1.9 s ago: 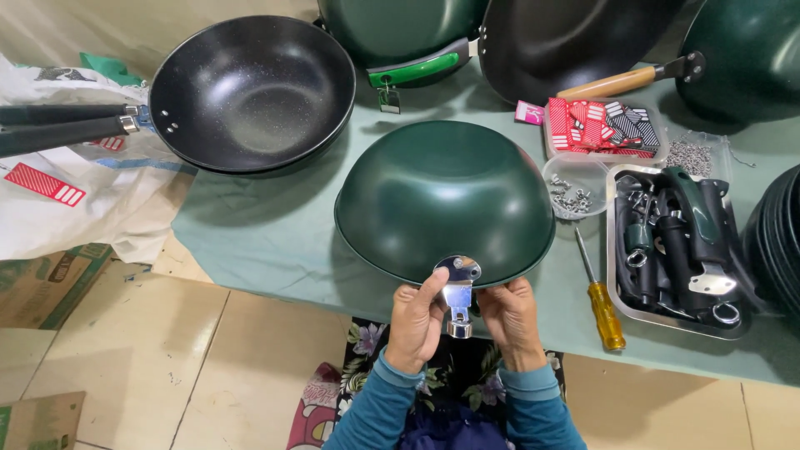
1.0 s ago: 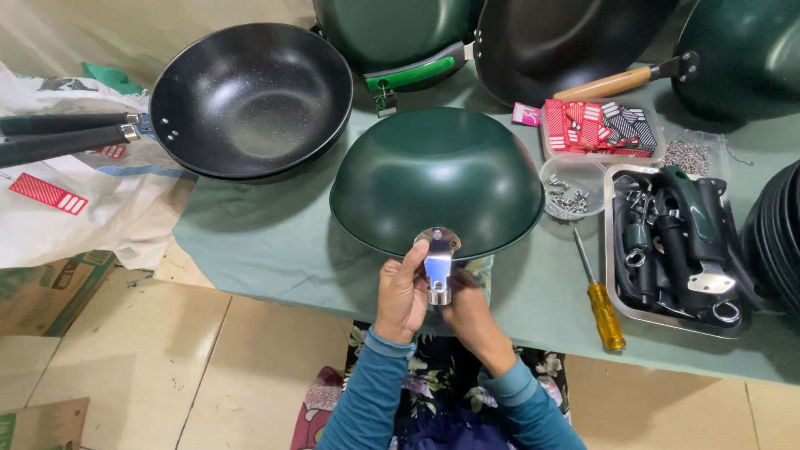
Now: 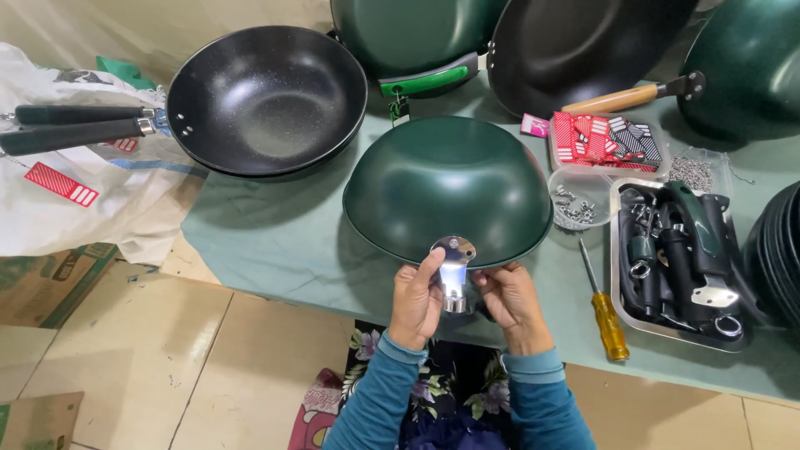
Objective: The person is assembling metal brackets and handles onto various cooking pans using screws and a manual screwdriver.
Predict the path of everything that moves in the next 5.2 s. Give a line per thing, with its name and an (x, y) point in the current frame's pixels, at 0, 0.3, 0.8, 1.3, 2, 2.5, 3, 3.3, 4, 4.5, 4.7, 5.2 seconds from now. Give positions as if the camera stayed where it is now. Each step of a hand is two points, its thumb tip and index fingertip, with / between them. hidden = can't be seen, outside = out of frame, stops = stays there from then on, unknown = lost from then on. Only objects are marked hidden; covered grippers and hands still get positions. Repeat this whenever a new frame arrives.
left hand: (441, 256)/(444, 249) (444, 253)/(447, 246) (443, 252)/(445, 241) (441, 252)/(443, 242) (438, 252)/(440, 247) (436, 251)/(442, 242) (429, 252)/(431, 241) (433, 255)/(431, 240) (441, 250)/(438, 238) stops
right hand: (478, 263)/(483, 254) (471, 264)/(477, 245) (465, 257)/(474, 227) (467, 255)/(476, 227) (477, 262)/(480, 247) (474, 262)/(479, 246) (490, 259)/(492, 251) (533, 267)/(534, 260) (472, 250)/(466, 241) (473, 247)/(463, 226) (465, 249)/(457, 229) (457, 250)/(467, 242)

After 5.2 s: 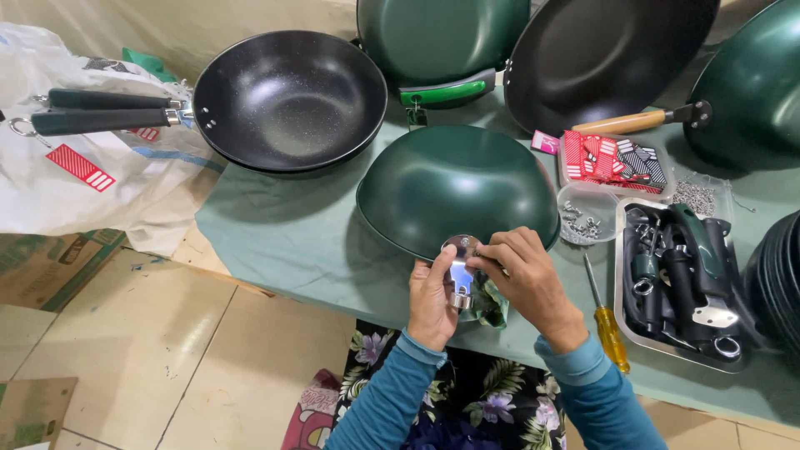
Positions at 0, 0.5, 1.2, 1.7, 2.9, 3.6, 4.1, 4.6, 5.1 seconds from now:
right hand: (470, 256)/(480, 249) (485, 249)/(480, 244) (490, 262)/(499, 262) (490, 257)/(489, 255) (476, 253)/(475, 248) (473, 255)/(482, 244) (470, 259)/(482, 238) (516, 266)/(483, 271) (474, 256)/(492, 263)

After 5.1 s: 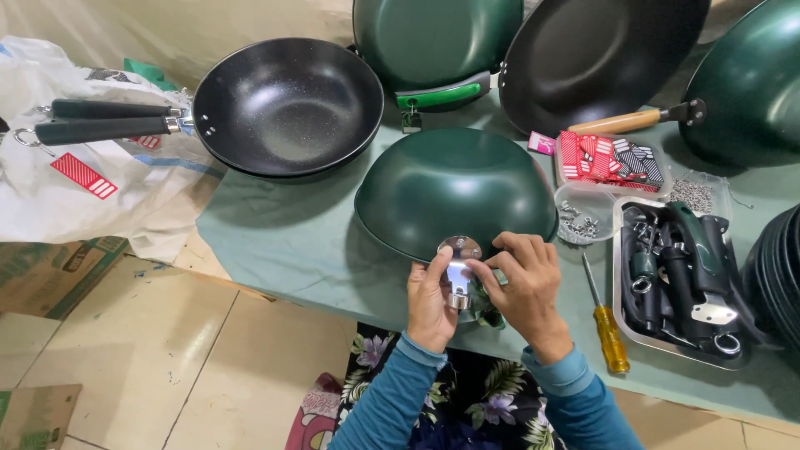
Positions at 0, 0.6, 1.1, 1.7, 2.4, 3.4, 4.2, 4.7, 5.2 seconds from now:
chrome handle bracket: (459, 271) (460, 272) (464, 275) (462, 296) stops
small silver screw: hidden hidden hidden hidden hidden hidden hidden (581, 196) (470, 268)
left hand: (448, 252)/(442, 245) (450, 252)/(445, 244) (457, 254)/(452, 246) (455, 275)/(449, 272) (465, 283)/(465, 262) (552, 198)/(551, 194) (550, 195)/(545, 195) (571, 191)/(569, 188) (467, 271)/(467, 261)
right hand: (471, 258)/(489, 265) (477, 253)/(480, 251) (479, 258)/(487, 258) (476, 278)/(484, 282) (492, 276)/(499, 270) (565, 207)/(565, 211) (556, 218)/(562, 215) (587, 200)/(586, 195) (474, 274)/(472, 265)

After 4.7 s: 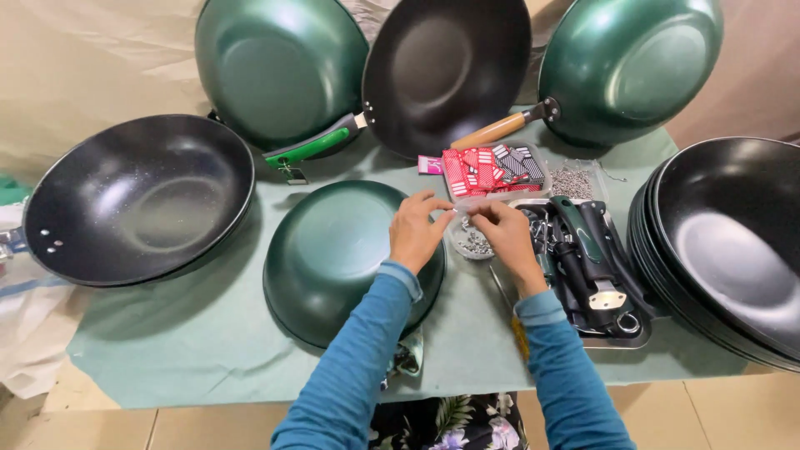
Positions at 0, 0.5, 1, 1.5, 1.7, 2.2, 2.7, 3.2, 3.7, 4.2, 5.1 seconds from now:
green wok with black interior: (346, 262) (346, 262) (346, 262) (346, 262) (346, 262) (348, 264) (353, 275) (358, 271) (361, 269) (358, 273) (348, 281)
chrome handle bracket: (369, 349) (369, 349) (369, 349) (369, 349) (369, 349) (375, 358) (394, 366) (397, 363) (394, 366) (396, 367) (385, 369)
small silver screw: (464, 215) (362, 326) (374, 366) (398, 348) (397, 351) (409, 349) hidden hidden hidden hidden hidden
left hand: (452, 213)/(450, 210) (358, 330)/(354, 321) (367, 374)/(369, 363) (343, 356)/(350, 350) (353, 352)/(361, 351) (361, 350)/(353, 342) (376, 352)/(373, 349) (375, 351)/(373, 343) (374, 351)/(373, 347) (376, 351)/(377, 347) (370, 350)/(376, 373)
right hand: (470, 218)/(468, 213) (367, 331)/(365, 320) (380, 368)/(375, 360) (402, 352)/(402, 343) (401, 354)/(402, 343) (411, 351)/(411, 343) (404, 357)/(406, 345) (384, 350)/(386, 326) (395, 347)/(395, 323) (391, 354)/(388, 337) (390, 366)/(381, 358)

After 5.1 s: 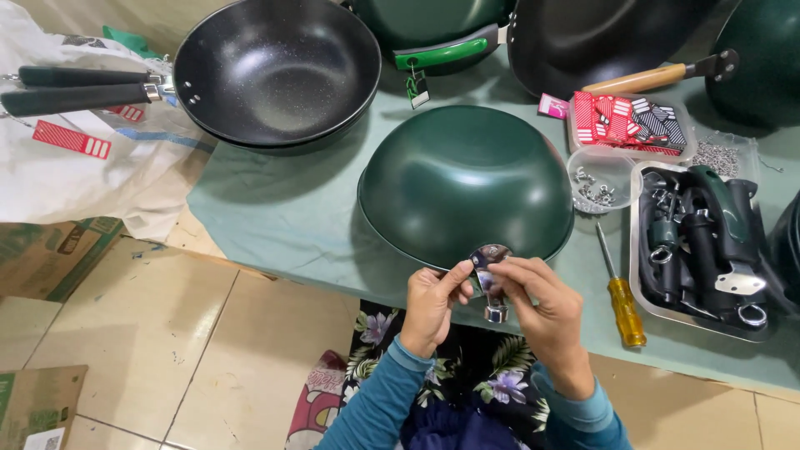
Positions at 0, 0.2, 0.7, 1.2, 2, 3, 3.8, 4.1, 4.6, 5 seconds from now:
left hand: (471, 263)/(472, 286) (471, 264)/(473, 273) stops
right hand: (500, 277)/(494, 267) (480, 261)/(471, 256) (472, 263)/(468, 259) (480, 261)/(471, 259) (472, 262)/(483, 262) (477, 261)/(479, 265) (481, 262)/(475, 254) (515, 264)/(474, 255) (513, 263)/(487, 269) (493, 257)/(469, 256)

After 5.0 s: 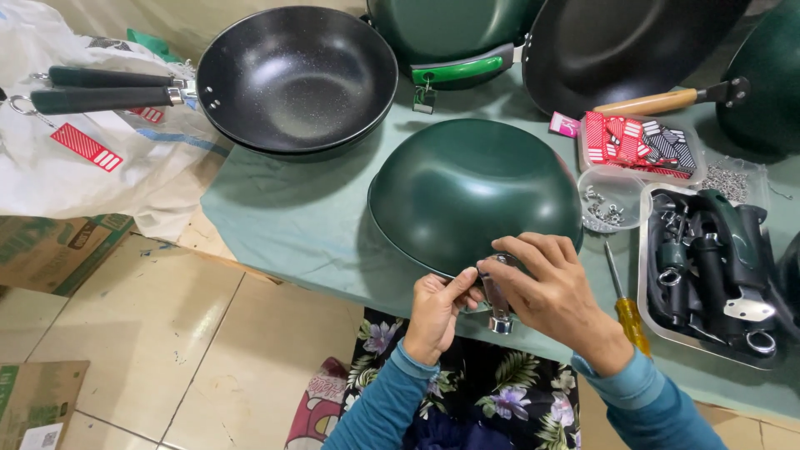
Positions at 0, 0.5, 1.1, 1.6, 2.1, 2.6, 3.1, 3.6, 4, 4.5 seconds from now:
green wok with black interior: (475, 200) (475, 200) (473, 206) (479, 211) (486, 217) (486, 231) (489, 176) (446, 158) (446, 180) (483, 231)
chrome handle bracket: (498, 295) (496, 318) (489, 297) (483, 303) (456, 313) (379, 299) (328, 205) (307, 175) (311, 184) (351, 194)
green patterned cloth: hidden hidden (511, 293) (511, 293) (511, 293) (511, 293) (511, 293) (489, 272) (559, 272) (606, 286)
left hand: (474, 271)/(478, 278) (473, 272)/(477, 279) (466, 278)/(466, 289) (463, 285)/(466, 297) (394, 285)/(387, 232) (373, 252)/(358, 208) (356, 194)/(367, 220) (361, 213)/(362, 221) (368, 237)/(368, 243) (395, 266)/(391, 270)
right hand: (505, 267)/(482, 265) (481, 272)/(484, 273) (551, 266)/(564, 253) (542, 277)/(544, 291) (533, 291)/(529, 296) (537, 281)/(527, 287) (523, 213)/(564, 200) (466, 281)/(502, 222) (568, 284)/(572, 252) (584, 277)/(597, 267)

